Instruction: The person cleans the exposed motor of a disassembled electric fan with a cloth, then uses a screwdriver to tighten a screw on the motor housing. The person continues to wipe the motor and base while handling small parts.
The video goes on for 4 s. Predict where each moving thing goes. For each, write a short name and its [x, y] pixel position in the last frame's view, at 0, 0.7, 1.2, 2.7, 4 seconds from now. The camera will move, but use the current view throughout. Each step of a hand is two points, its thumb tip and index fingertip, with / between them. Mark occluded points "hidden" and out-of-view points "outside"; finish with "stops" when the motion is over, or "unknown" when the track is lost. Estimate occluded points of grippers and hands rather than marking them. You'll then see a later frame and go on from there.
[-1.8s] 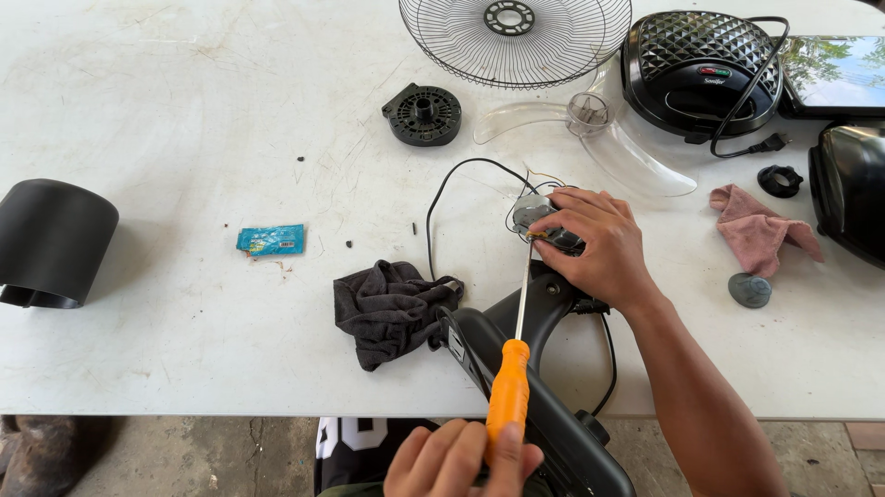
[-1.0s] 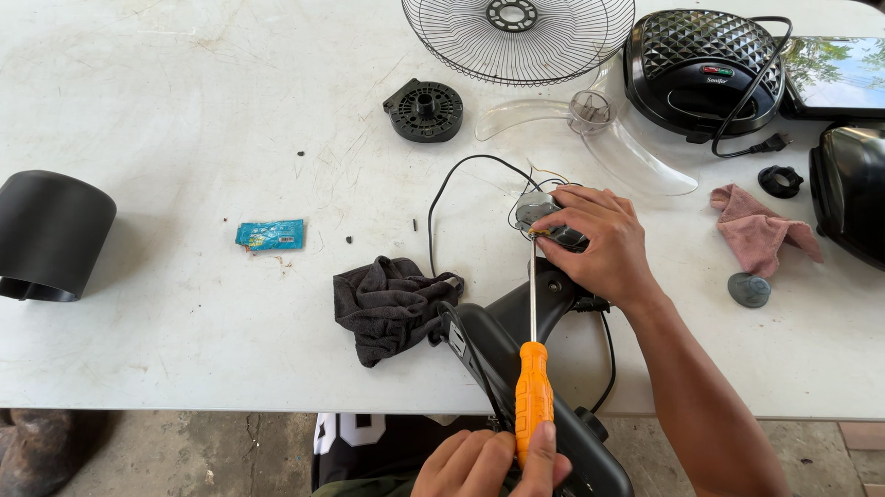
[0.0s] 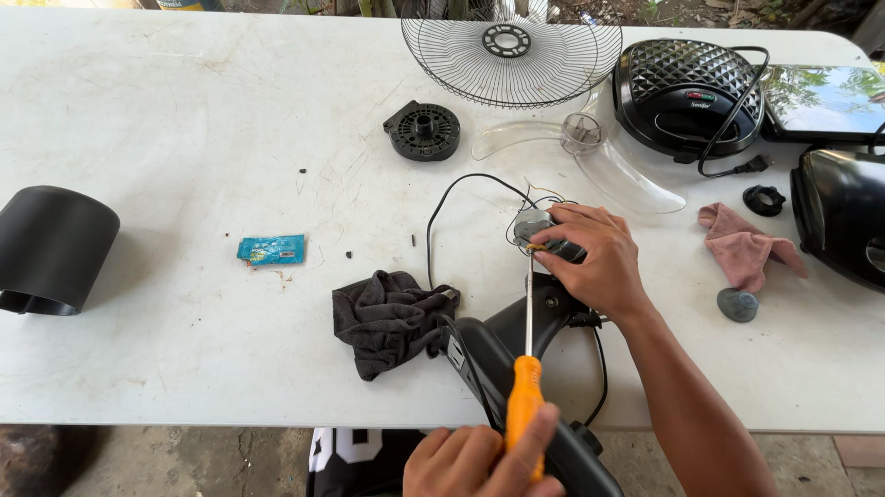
orange-handled screwdriver: [527, 367] [518, 356] [506, 351] [158, 274] [170, 283]
black fan base with exposed motor: [532, 329] [533, 321] [536, 322] [525, 330] [533, 310]
left hand: [544, 465]/[543, 409] [515, 442]/[515, 392] [503, 419]/[498, 401] [152, 319]/[133, 308] [557, 326]/[520, 294]
right hand: [538, 254]/[539, 239] [559, 235]/[559, 222] [560, 236]/[561, 222] [554, 243]/[551, 232] [591, 348]/[564, 308]

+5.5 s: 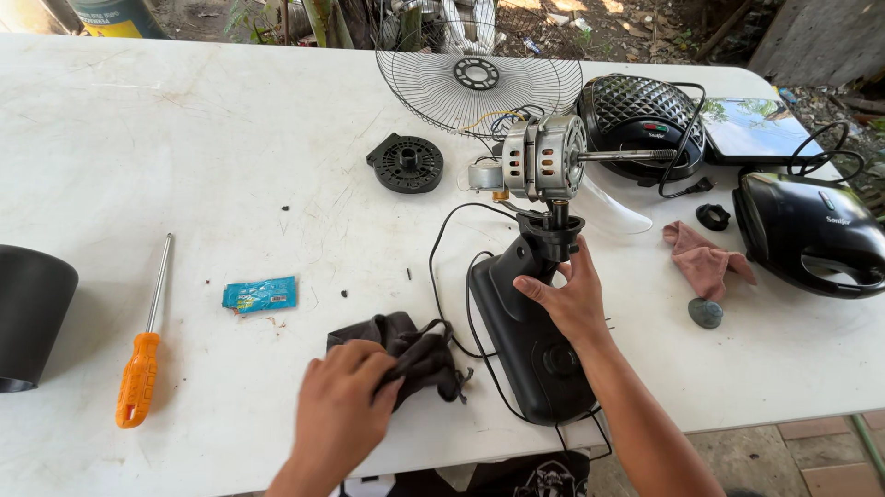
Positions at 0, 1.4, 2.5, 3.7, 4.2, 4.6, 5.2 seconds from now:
dark gray cloth: [401, 355] [570, 188] [567, 209] [533, 202] [549, 215] [547, 228] [550, 228]
left hand: [400, 376]/[392, 362] [547, 213]/[555, 193] [530, 223]/[540, 204] [520, 225]/[527, 209] [518, 239]/[534, 226] [518, 251]/[534, 234] [522, 255]/[537, 230]

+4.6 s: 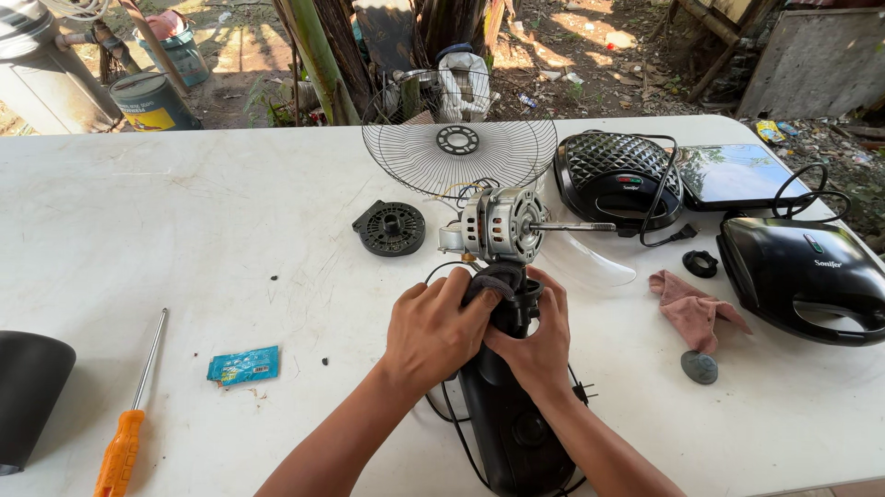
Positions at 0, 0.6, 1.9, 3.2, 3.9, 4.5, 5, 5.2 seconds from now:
dark gray cloth: [489, 289] [497, 289] [504, 253] [444, 274] [488, 330] [493, 331] [497, 335] [516, 301]
left hand: [481, 307]/[493, 290] [485, 310]/[496, 285] [511, 265]/[503, 192] [440, 274]/[416, 227] [480, 345]/[498, 328] [497, 325]/[486, 309] [483, 364]/[508, 341] [504, 331]/[535, 307]
right hand: [482, 324]/[515, 280] [483, 324]/[517, 277] [481, 320]/[517, 278] [481, 319]/[524, 278] [484, 322]/[523, 279] [502, 312]/[532, 276] [496, 315]/[530, 280] [493, 316]/[531, 276]

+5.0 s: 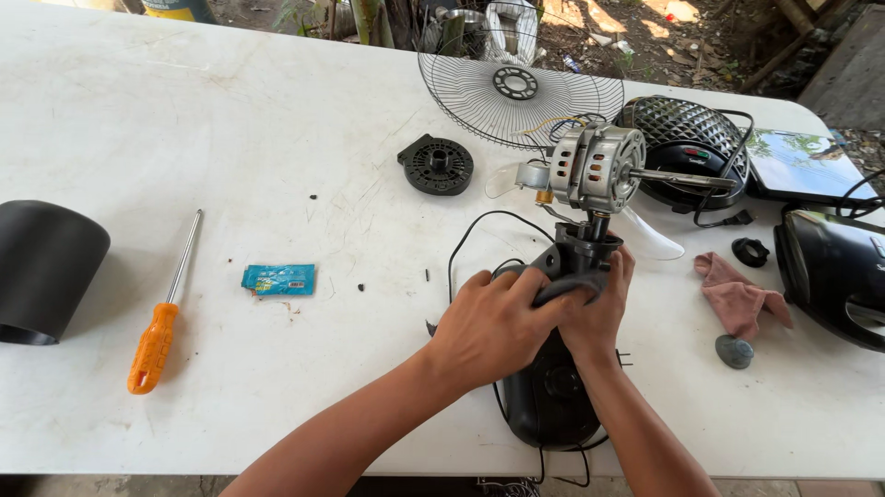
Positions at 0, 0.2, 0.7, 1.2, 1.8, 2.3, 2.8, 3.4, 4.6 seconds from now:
black fan base with exposed motor: [564, 280] [568, 282] [567, 284] [566, 282] [566, 289] [566, 289] [566, 289] [566, 289] [569, 301]
dark gray cloth: [564, 287] [592, 256] [496, 289] [433, 322] [461, 332] [441, 329] [446, 331] [471, 342] [445, 332]
left hand: [543, 314]/[575, 294] [573, 284]/[612, 264] [498, 282]/[511, 260] [413, 283]/[431, 239] [467, 307]/[483, 278] [523, 332]/[526, 313] [508, 329]/[507, 322] [476, 296]/[493, 301] [520, 363]/[521, 341]
right hand: [551, 272]/[592, 242] [547, 272]/[594, 238] [537, 277]/[582, 243] [534, 274]/[589, 237] [635, 347]/[650, 282] [585, 406]/[602, 310] [549, 410]/[530, 319] [502, 392]/[501, 304] [548, 265]/[600, 244]

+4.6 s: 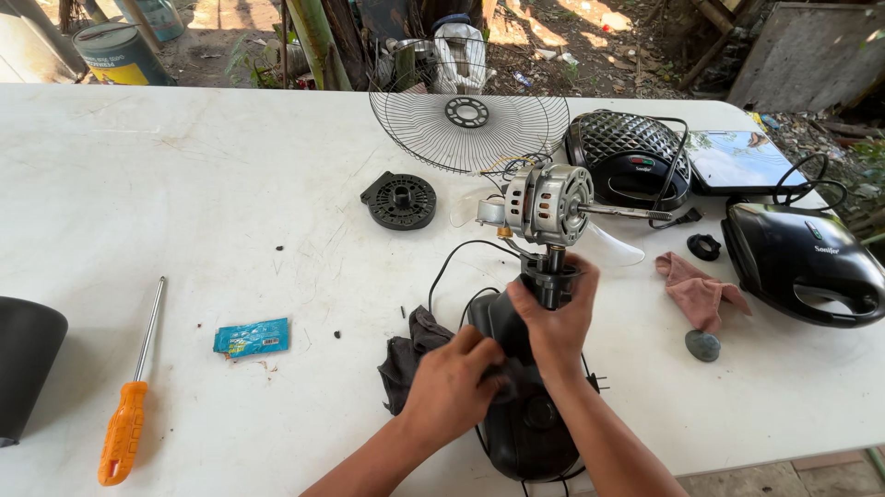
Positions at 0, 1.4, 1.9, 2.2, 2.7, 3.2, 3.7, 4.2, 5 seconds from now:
black fan base with exposed motor: [535, 315] [527, 311] [533, 306] [529, 311] [525, 313] [529, 313] [529, 316] [512, 316] [506, 317]
dark gray cloth: [419, 362] [463, 333] [451, 330] [484, 337] [448, 358] [448, 358] [550, 284] [590, 247] [575, 261]
left hand: [497, 382]/[495, 361] [458, 307]/[462, 283] [455, 299]/[460, 291] [505, 351]/[508, 337] [526, 388]/[531, 372] [524, 390]/[526, 376] [530, 303]/[557, 259] [562, 279]/[573, 223] [546, 292]/[564, 235]
right hand: [510, 283]/[557, 256] [517, 284]/[532, 231] [565, 281]/[502, 237] [579, 276]/[497, 228] [573, 283]/[513, 236] [573, 294]/[514, 237] [549, 303]/[503, 250] [517, 275]/[505, 257] [512, 291]/[501, 268]

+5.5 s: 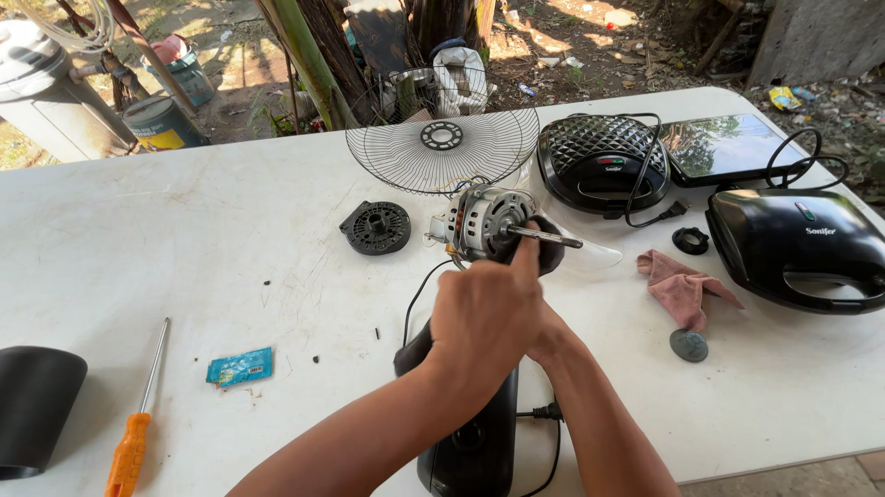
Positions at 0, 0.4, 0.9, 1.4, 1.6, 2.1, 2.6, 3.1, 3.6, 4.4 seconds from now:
dark gray cloth: [536, 251] [541, 251] [508, 243] [520, 225] [498, 257] [504, 259] [504, 248] [499, 256] [494, 249] [484, 226]
left hand: [516, 295]/[520, 234] [514, 303]/[521, 234] [496, 275]/[498, 212] [501, 258]/[515, 201] [485, 280]/[499, 219] [491, 285]/[501, 221] [487, 269]/[505, 210] [485, 282]/[498, 214] [483, 277]/[488, 208] [482, 260]/[473, 197]
right hand: [481, 303]/[475, 295] [495, 266]/[488, 240] [479, 317]/[472, 278] [482, 317]/[472, 270] [479, 315]/[469, 270] [479, 315]/[470, 274] [482, 314]/[471, 268] [480, 314]/[474, 273] [477, 311]/[474, 267] [477, 316]/[480, 271]

